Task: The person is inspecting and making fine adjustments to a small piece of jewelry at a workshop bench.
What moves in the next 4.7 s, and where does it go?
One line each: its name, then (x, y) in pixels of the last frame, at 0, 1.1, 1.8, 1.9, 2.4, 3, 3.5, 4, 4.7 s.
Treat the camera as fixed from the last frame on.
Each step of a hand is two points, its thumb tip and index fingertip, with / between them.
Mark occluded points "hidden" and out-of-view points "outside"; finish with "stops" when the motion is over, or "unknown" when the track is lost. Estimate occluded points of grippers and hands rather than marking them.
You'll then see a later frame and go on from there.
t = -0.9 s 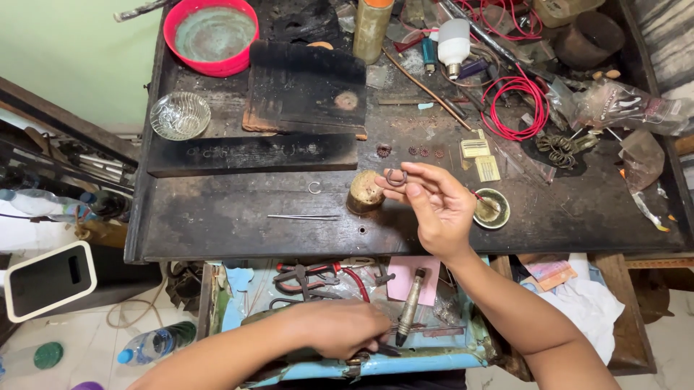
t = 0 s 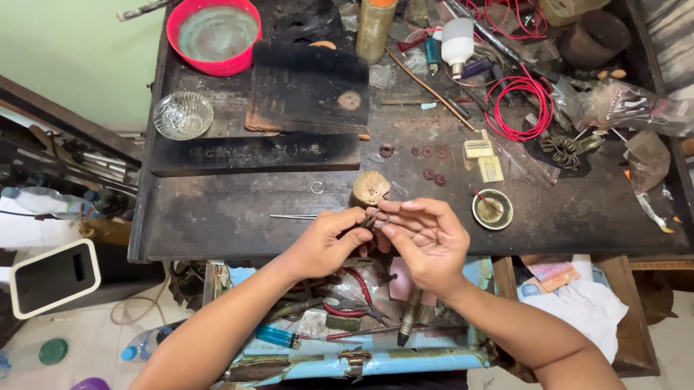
small dark metal pliers: (367, 223) (365, 232) (364, 231) (364, 228) (357, 215) stops
left hand: (371, 230)/(367, 243) (369, 237)/(373, 237) (365, 238)/(363, 255) (364, 234)/(354, 250) (357, 220)/(343, 239) stops
right hand: (388, 229)/(405, 206) (382, 238)/(383, 217) (383, 240)/(386, 221) (378, 236)/(385, 219) (373, 223)/(380, 211) (367, 215)/(372, 217) stops

